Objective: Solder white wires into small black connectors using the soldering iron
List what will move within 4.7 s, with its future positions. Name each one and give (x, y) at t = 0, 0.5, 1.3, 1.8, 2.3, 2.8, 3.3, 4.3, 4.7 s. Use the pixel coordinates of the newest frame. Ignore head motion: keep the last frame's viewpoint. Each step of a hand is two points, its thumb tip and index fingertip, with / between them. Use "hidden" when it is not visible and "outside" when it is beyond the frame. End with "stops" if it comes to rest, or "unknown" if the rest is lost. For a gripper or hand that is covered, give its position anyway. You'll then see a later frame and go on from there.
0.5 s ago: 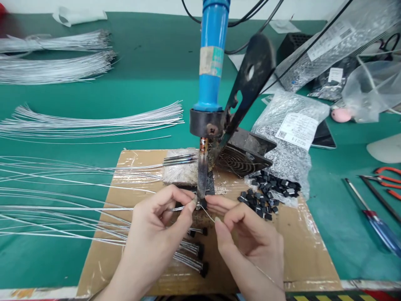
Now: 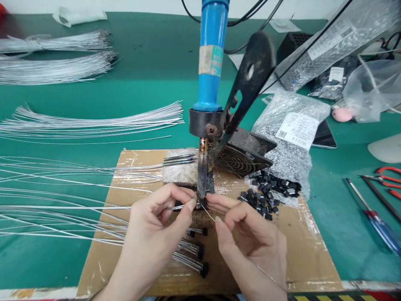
thin silver solder wire: (252, 263) (253, 263) (251, 263) (251, 264) (250, 264) (250, 264) (247, 263) (245, 266) (243, 266)
white wires with black connector: (113, 208) (110, 208) (108, 208) (105, 209) (103, 209) stops
right hand: (215, 220)/(223, 241) (214, 221)/(222, 240) (213, 220)/(222, 241) (214, 221)/(221, 239) (214, 221)/(220, 238) (215, 221)/(220, 238) (213, 221)/(219, 239) (213, 221)/(215, 237) (212, 221)/(215, 236)

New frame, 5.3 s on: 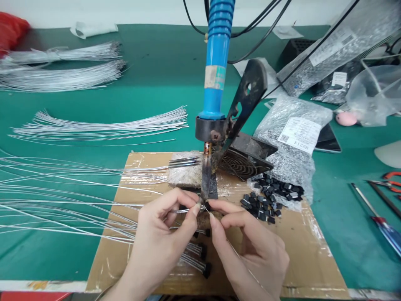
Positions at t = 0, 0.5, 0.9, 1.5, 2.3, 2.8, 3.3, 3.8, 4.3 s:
thin silver solder wire: (246, 266) (245, 266) (245, 267) (248, 269) (277, 224) (275, 229) (276, 228) (273, 226) (275, 229)
pair of white wires: hidden hidden hidden hidden hidden hidden (62, 181) (63, 197) (59, 195)
left hand: (198, 207)/(200, 215) (198, 207)/(200, 215) (198, 208)/(201, 216) (196, 212)/(198, 220) (137, 198)/(150, 186) (137, 201)/(146, 196) (132, 199)/(142, 195) (130, 209)/(143, 206) (129, 204)/(138, 204)
right hand: (216, 220)/(217, 234) (216, 219)/(217, 232) (216, 218)/(216, 232) (220, 220)/(222, 233) (295, 219)/(259, 210) (284, 217)/(257, 216) (281, 216)/(257, 217) (273, 214)/(255, 216) (277, 216)/(257, 219)

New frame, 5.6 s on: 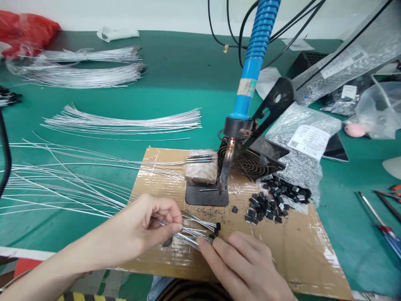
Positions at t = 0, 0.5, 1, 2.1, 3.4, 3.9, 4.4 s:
thin silver solder wire: hidden (238, 252) (249, 252) (248, 252) (265, 263) (262, 261) (261, 242)
pair of white wires: (103, 196) (108, 196) (120, 190) (128, 194) (140, 204) (142, 203) (146, 200)
small black connector: (235, 210) (235, 210) (235, 210) (235, 210) hidden hidden (222, 214)
right hand: (227, 256)/(201, 243) (210, 244)/(211, 257) (226, 239)/(217, 245) (214, 237)/(216, 249) (243, 212)/(236, 212) (243, 215)/(238, 209) (227, 218)/(223, 220)

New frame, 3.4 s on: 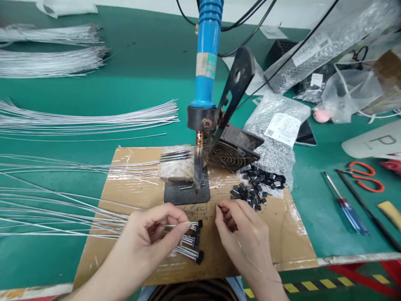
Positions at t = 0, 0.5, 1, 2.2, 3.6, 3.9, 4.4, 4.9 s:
thin silver solder wire: (244, 255) (242, 254) (238, 238) (239, 241) (233, 234) stops
pair of white wires: (100, 220) (101, 218) (104, 215) (104, 213) (110, 199) (110, 198) stops
small black connector: hidden hidden (199, 214) (199, 212) (199, 195) stops
left hand: (187, 223)/(184, 234) (188, 218)/(185, 229) (193, 220)/(191, 228) (194, 210)/(190, 220) (193, 194)/(193, 201) stops
right hand: (223, 207)/(217, 208) (224, 210)/(218, 205) (204, 218)/(201, 221) (230, 214)/(221, 202) (214, 210)/(217, 226) (212, 209)/(217, 225) stops

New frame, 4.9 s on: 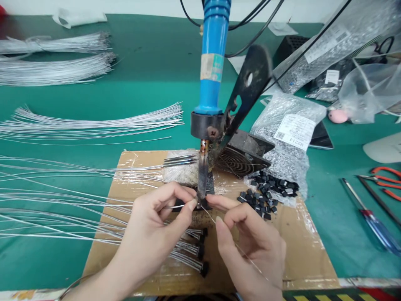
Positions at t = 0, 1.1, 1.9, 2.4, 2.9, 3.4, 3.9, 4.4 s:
thin silver solder wire: (241, 249) (238, 255) (236, 257) stops
pair of white wires: (110, 207) (106, 206) (103, 207) (103, 207) (100, 207) stops
right hand: (216, 222)/(224, 237) (216, 223)/(220, 240) (214, 225)/(217, 237) stops

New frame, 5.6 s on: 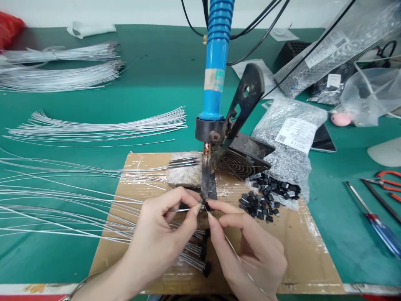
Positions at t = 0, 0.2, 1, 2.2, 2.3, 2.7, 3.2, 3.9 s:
thin silver solder wire: (237, 257) (237, 256) (287, 221) (270, 232) (254, 252) (227, 264) (232, 270) (240, 257)
pair of white wires: (110, 202) (110, 202) (98, 211) hidden hidden hidden hidden hidden
small black connector: (206, 206) (206, 206) (198, 233) hidden hidden hidden hidden hidden
pair of white wires: hidden hidden hidden (65, 196) (64, 201) (72, 209) (79, 215) (82, 225)
left hand: (197, 207)/(201, 215) (197, 207)/(200, 214) (184, 229)/(191, 233) (129, 213)/(144, 208) (132, 225)/(150, 216) (142, 257)/(165, 239) (176, 252)/(194, 237) (189, 242)/(196, 251)
right hand: (215, 220)/(213, 231) (217, 220)/(214, 231) (303, 213)/(273, 211) (271, 223)/(250, 221) (255, 227)/(237, 227) (185, 244)/(196, 266) (197, 249)/(201, 265) (209, 239)/(210, 251)

